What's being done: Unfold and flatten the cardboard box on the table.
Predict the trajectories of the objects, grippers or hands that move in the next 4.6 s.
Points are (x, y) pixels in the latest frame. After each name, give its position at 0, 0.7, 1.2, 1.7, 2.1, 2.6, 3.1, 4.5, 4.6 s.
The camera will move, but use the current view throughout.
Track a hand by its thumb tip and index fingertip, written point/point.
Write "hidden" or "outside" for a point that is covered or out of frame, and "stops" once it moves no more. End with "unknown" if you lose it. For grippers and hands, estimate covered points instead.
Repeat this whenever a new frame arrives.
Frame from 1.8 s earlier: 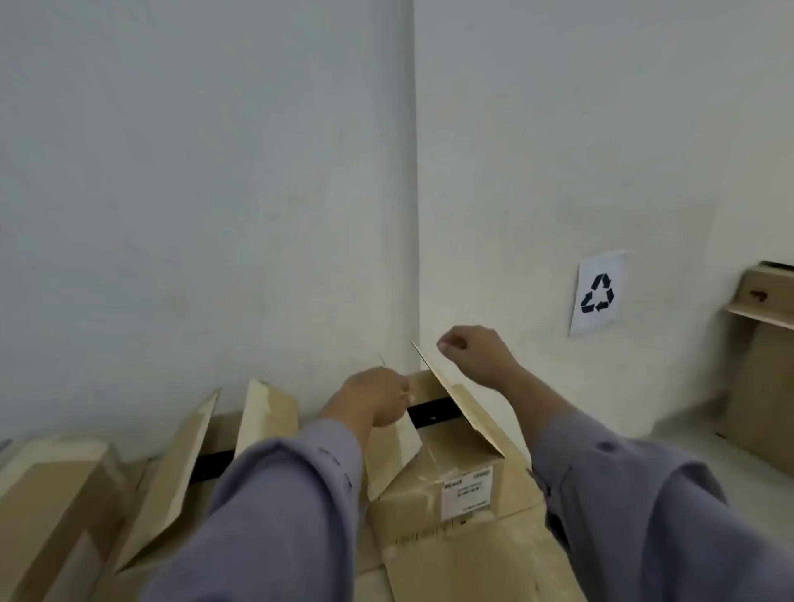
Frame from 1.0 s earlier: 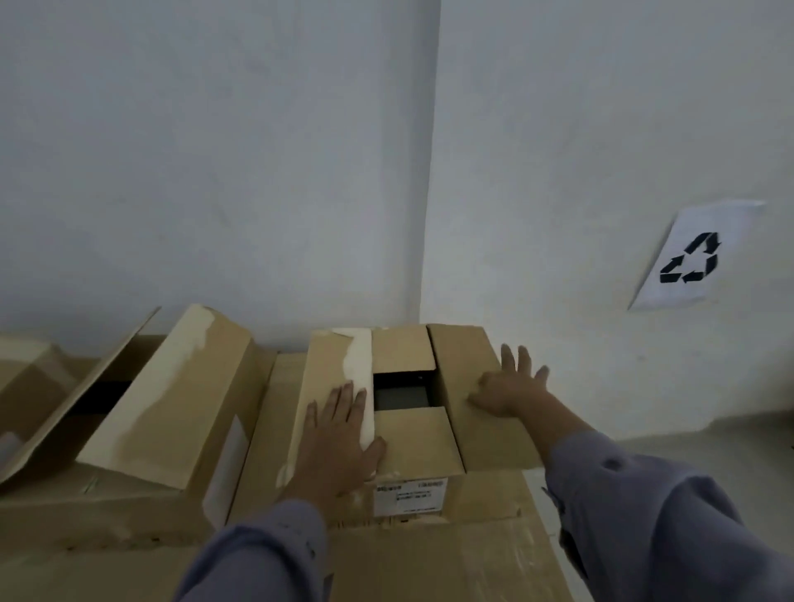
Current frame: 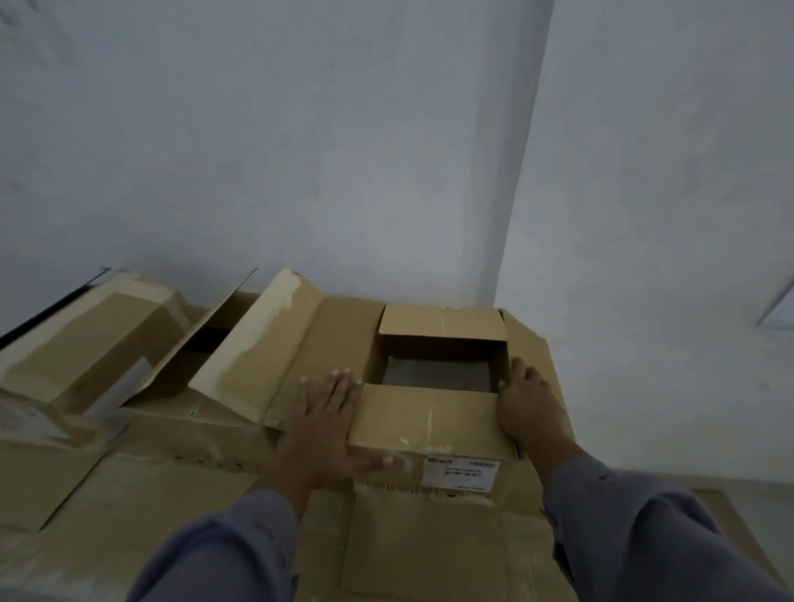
cardboard box with barcode shipping label: (432, 403) (419, 426) (426, 434) (452, 395) (477, 381) (451, 380) (452, 412) (464, 479) (466, 484)
left hand: (391, 451)/(358, 375) (379, 493)/(354, 400) (432, 430)/(435, 404) (488, 397)/(467, 379) (460, 361)/(424, 350) (380, 324)/(316, 281) (388, 344)/(369, 339) (360, 495)/(340, 496) (381, 510)/(353, 485)
right hand: (503, 378)/(514, 366) (479, 419)/(512, 442) (482, 404)/(486, 393) (493, 348)/(474, 321) (536, 282)/(505, 280) (590, 284)/(563, 282) (539, 319)/(614, 325) (496, 538)/(499, 507) (500, 556)/(508, 516)

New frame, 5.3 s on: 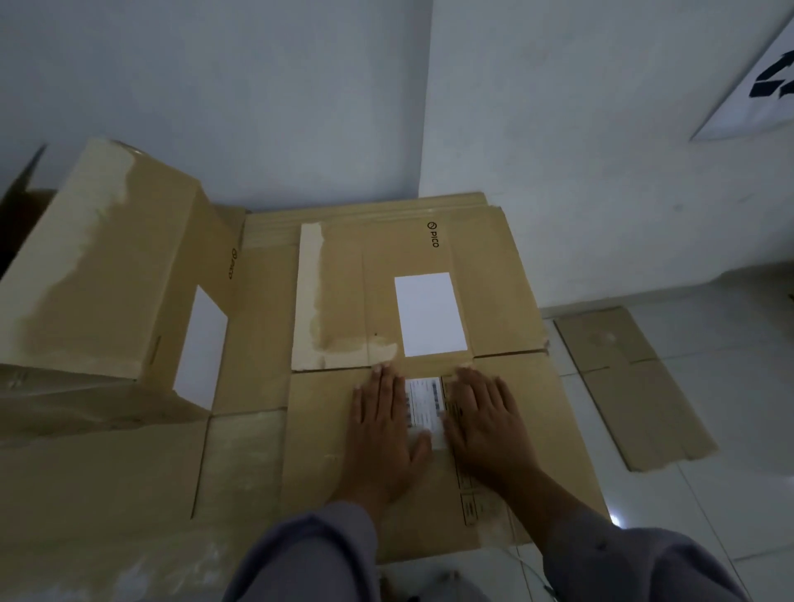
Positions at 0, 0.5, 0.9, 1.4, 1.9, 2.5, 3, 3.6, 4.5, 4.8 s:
cardboard box with barcode shipping label: (422, 366) (421, 357) (425, 358) (427, 359) (417, 365) (417, 366) (455, 387) (726, 342) outside outside
left hand: (424, 426)/(398, 375) (413, 340)/(392, 302) (405, 266)/(385, 243) (406, 261)/(382, 234) (377, 362)/(345, 326) (368, 357)/(304, 344) (330, 350)/(316, 355) (566, 281)/(540, 283) (721, 265)/(690, 266) (746, 282)/(716, 285)
right hand: (446, 413)/(455, 382) (441, 332)/(454, 299) (430, 246)/(444, 226) (430, 245)/(442, 218) (479, 344)/(494, 308) (501, 341)/(552, 339) (591, 360)/(600, 373) outside outside outside

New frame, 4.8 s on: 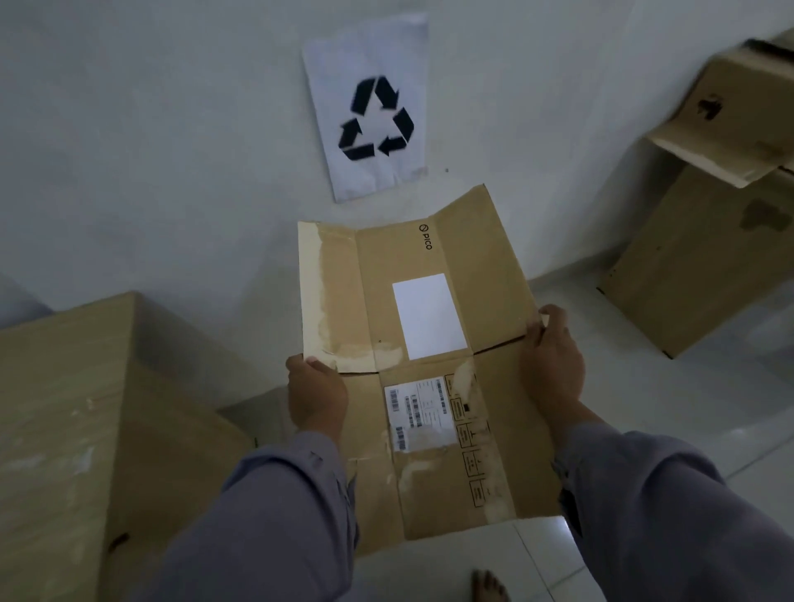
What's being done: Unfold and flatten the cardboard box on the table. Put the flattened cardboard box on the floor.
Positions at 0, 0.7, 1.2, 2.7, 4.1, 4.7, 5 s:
cardboard box with barcode shipping label: (426, 365) (454, 409) (452, 430) (452, 419) (445, 417) hidden hidden
left hand: (305, 359)/(299, 361) (394, 431)/(386, 428) (406, 444)/(400, 441) (466, 495)/(458, 447) (295, 461)/(284, 457) outside outside
right hand: (539, 322)/(544, 317) (508, 398)/(506, 375) (494, 434)/(506, 413) (461, 447)/(471, 417) (370, 400)/(363, 396) (53, 486)/(61, 473) outside

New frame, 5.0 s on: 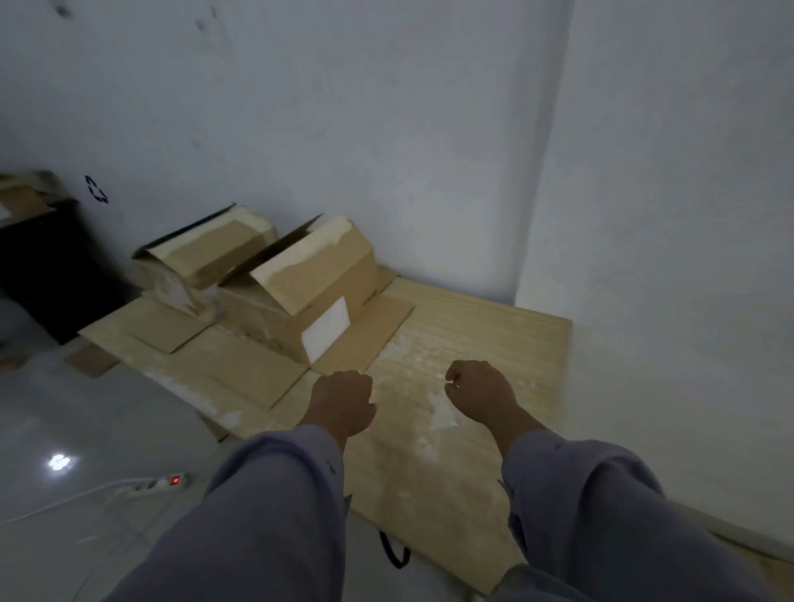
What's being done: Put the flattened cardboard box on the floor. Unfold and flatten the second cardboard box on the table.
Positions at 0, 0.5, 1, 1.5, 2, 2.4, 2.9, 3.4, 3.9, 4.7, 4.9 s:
cardboard box with blank white label and handling symbols: (301, 295) (332, 310) (353, 325) (382, 341) (374, 341) (379, 341) (377, 341) (369, 346) (367, 332) (381, 337) (386, 338)
left hand: (379, 399)/(365, 387) (280, 271)/(274, 264) (262, 249)/(271, 250) (293, 271)/(290, 249) (275, 246)/(291, 227) (257, 251)/(248, 232) (285, 267)/(292, 256) (297, 275)/(287, 263) (258, 243)/(237, 237) (272, 235)/(265, 230) (275, 235)/(261, 239)
right hand: (447, 380)/(447, 375) (337, 279)/(339, 278) (287, 236)/(295, 239) (348, 244)/(366, 242) (343, 278)/(353, 281) (371, 279)/(380, 280) (334, 267)/(366, 241) (331, 258)/(334, 236) (355, 214)/(359, 217) (382, 256)/(431, 246) (392, 250)/(432, 248)

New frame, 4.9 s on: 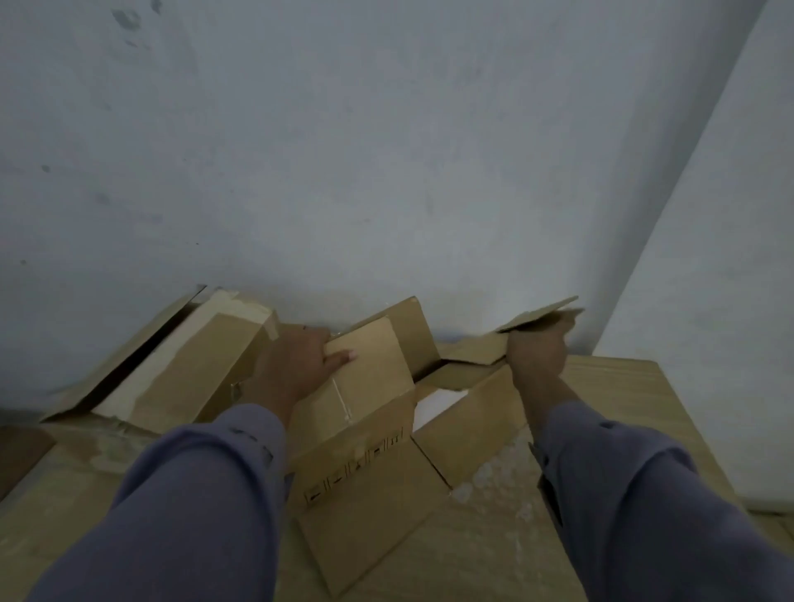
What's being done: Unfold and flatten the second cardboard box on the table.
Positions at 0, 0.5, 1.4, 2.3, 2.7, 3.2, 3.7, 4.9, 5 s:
cardboard box with blank white label and handling symbols: (416, 410) (467, 403) (387, 428) (440, 468) (451, 470) (453, 466) stops
left hand: (354, 348)/(322, 354) (380, 337)/(358, 345) (297, 380)/(282, 377) (383, 494)/(353, 461) (442, 515)/(435, 471) (450, 439)/(442, 406) (454, 424)/(444, 401) (422, 446)/(404, 423) (418, 459)/(397, 436)
right hand: (517, 335)/(565, 325) (539, 240)/(577, 207) (463, 444)/(500, 479) (489, 475)/(507, 438) (458, 512)/(473, 473) (470, 432)/(481, 415) (464, 415)/(479, 404) (500, 445)/(520, 424) (508, 470)/(530, 446)

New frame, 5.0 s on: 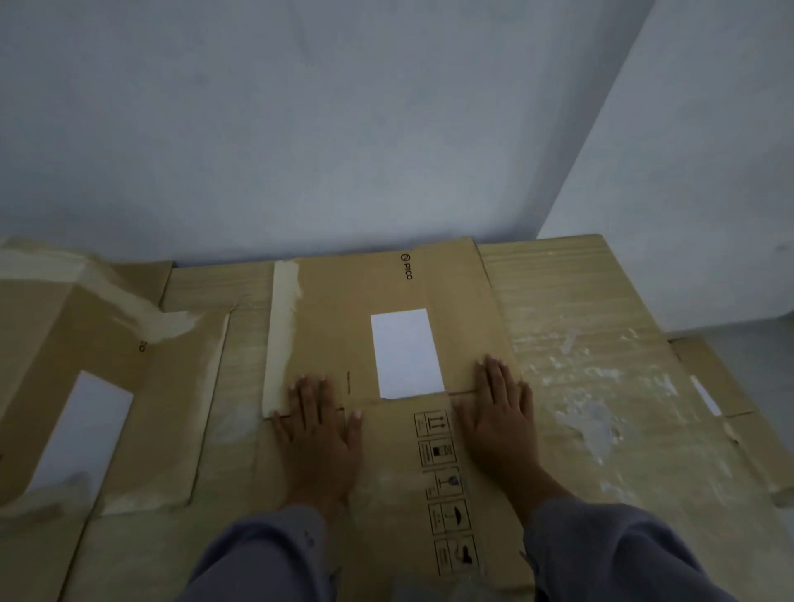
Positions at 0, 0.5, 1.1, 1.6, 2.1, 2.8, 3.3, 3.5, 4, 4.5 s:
cardboard box with blank white label and handling symbols: (395, 403) (401, 423) (423, 448) (597, 436) outside outside outside outside outside outside
left hand: (355, 410)/(325, 384) (359, 456)/(319, 411) (289, 419)/(274, 431) (447, 364)/(425, 375) (788, 387)/(730, 393) outside outside outside outside (731, 425)/(714, 425)
right hand: (461, 399)/(483, 362) (471, 423)/(499, 382) (547, 398)/(554, 402) outside outside outside outside outside outside outside

